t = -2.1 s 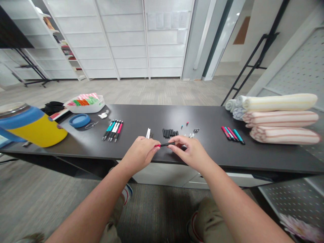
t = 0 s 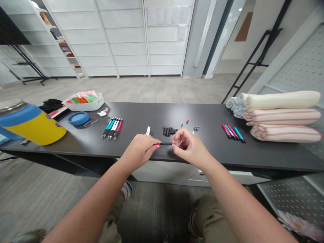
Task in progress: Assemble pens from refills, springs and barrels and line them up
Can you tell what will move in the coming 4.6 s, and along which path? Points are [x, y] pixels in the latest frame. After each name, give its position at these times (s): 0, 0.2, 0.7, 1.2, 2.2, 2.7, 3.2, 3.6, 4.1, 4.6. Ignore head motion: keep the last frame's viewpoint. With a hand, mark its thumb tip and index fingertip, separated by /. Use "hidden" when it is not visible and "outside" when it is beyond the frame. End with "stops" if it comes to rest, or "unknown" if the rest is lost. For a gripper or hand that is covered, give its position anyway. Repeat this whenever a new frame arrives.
right hand: [173, 147]/[177, 141] [173, 148]/[176, 141] [173, 149]/[174, 143] [174, 146]/[175, 142] [169, 147]/[174, 138] [168, 148]/[173, 134] [168, 146]/[167, 141] [169, 145]/[168, 142] [168, 147]/[165, 145] [168, 148]/[165, 146]

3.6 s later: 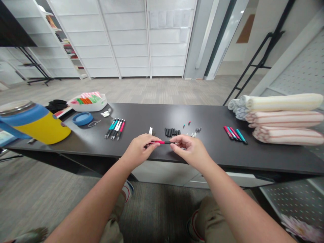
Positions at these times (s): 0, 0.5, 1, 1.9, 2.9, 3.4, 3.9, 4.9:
pink pen: [160, 142] [160, 144] [161, 145] [149, 139] [149, 140] [149, 143] [156, 136] [161, 142]
black pen grip: [168, 142] [169, 144] [169, 145] [154, 149] [147, 152] [144, 155] hidden hidden
left hand: [159, 144]/[161, 143] [160, 146]/[162, 145] [161, 147]/[163, 146] [145, 126]/[149, 128] [151, 126]/[155, 129] [153, 128]/[158, 133] [161, 138]/[164, 136] [161, 145]/[163, 140]
right hand: [171, 146]/[170, 143] [170, 148]/[167, 145] [171, 149]/[167, 146] [171, 145]/[170, 147] [190, 123]/[189, 123] [192, 124]/[191, 124] [178, 132]/[176, 130] [169, 143]/[167, 142]

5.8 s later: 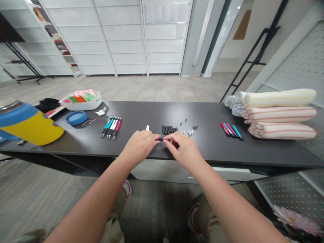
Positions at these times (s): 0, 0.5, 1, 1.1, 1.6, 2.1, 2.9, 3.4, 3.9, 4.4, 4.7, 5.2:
pink pen: [158, 140] [158, 139] [158, 140] [158, 140] [158, 140] [158, 140] [158, 141] [153, 137] [114, 133] [114, 131] [115, 133] [121, 135]
black pen grip: hidden hidden hidden hidden hidden hidden hidden hidden [127, 142] [128, 141] [128, 141] [133, 144]
left hand: [158, 143]/[158, 138] [158, 143]/[158, 138] [158, 144]/[158, 138] [158, 143]/[158, 138] [158, 144]/[158, 138] [158, 143]/[158, 138] [158, 144]/[159, 139] [152, 139]/[157, 135] [101, 118]/[105, 133] [101, 117]/[108, 132] [104, 119]/[108, 133] [111, 120]/[114, 134]
right hand: [166, 142]/[164, 143] [166, 142]/[165, 143] [166, 142]/[165, 143] [166, 143]/[165, 144] [166, 143]/[165, 144] [166, 142]/[166, 143] [167, 143]/[166, 143] [166, 140]/[166, 138] [164, 143]/[166, 142] [163, 144]/[165, 145] [164, 145]/[166, 148] [195, 127]/[193, 126]

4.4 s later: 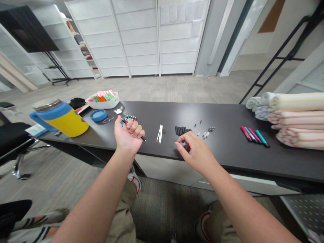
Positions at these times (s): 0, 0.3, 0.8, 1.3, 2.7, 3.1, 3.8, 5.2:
pink pen: [132, 128] [133, 130] [138, 132] [142, 131] [158, 127] stops
black pen grip: [143, 138] [144, 139] [148, 141] [153, 142] [170, 134] [175, 134] [174, 135] [169, 136]
left hand: [121, 115]/[127, 129] [124, 116]/[127, 130] [130, 117]/[132, 131] [135, 117]/[138, 131] [147, 116]/[151, 127] [148, 115]/[156, 127] [147, 114]/[155, 127] [150, 112]/[153, 125]
right hand: [177, 144]/[179, 145] [178, 144]/[179, 148] [212, 129]/[210, 127] [216, 129]/[213, 127] [175, 141]/[174, 140] [177, 139]/[176, 137] [175, 140]/[175, 139] [177, 137]/[175, 137]

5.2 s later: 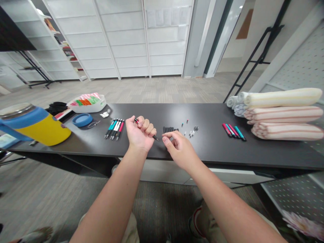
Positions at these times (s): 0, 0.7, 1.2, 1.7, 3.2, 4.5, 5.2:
pink pen: [144, 128] [126, 120] [128, 125] [126, 123] [123, 130] stops
black pen grip: [155, 138] hidden hidden hidden [119, 138] stops
teal pen barrel: [240, 133] [240, 133] hidden hidden [165, 139] [163, 139] [164, 143]
left hand: [136, 115]/[139, 128] [128, 122]/[129, 121] [128, 127]/[126, 127] [125, 128]/[124, 128] [138, 135]/[137, 138] [163, 131]/[164, 136] [165, 135]/[164, 141]
right hand: [163, 139]/[162, 138] [168, 137]/[165, 140] [226, 122]/[223, 120] [242, 134]/[240, 136] [170, 144]/[169, 143] [184, 135]/[180, 135] [192, 136]/[193, 136]

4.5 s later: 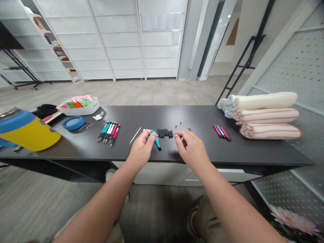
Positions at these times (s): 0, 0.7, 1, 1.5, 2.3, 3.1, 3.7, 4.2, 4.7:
small white pen part: hidden hidden hidden hidden hidden hidden [168, 146] [164, 142] [167, 137]
left hand: [156, 133]/[158, 138] [159, 137]/[158, 143] [159, 138]/[158, 144] [160, 137]/[159, 144] [160, 138]/[159, 144] [159, 136]/[159, 144] [165, 143]/[162, 145] [163, 140]/[161, 142] [163, 139]/[166, 139]
right hand: [177, 137]/[174, 137] [185, 137]/[187, 137] [183, 134]/[184, 136] [182, 132]/[182, 134] [181, 133]/[181, 133] [178, 137]/[180, 138] [164, 146]/[165, 148] [166, 144]/[164, 144] [171, 139]/[169, 140]

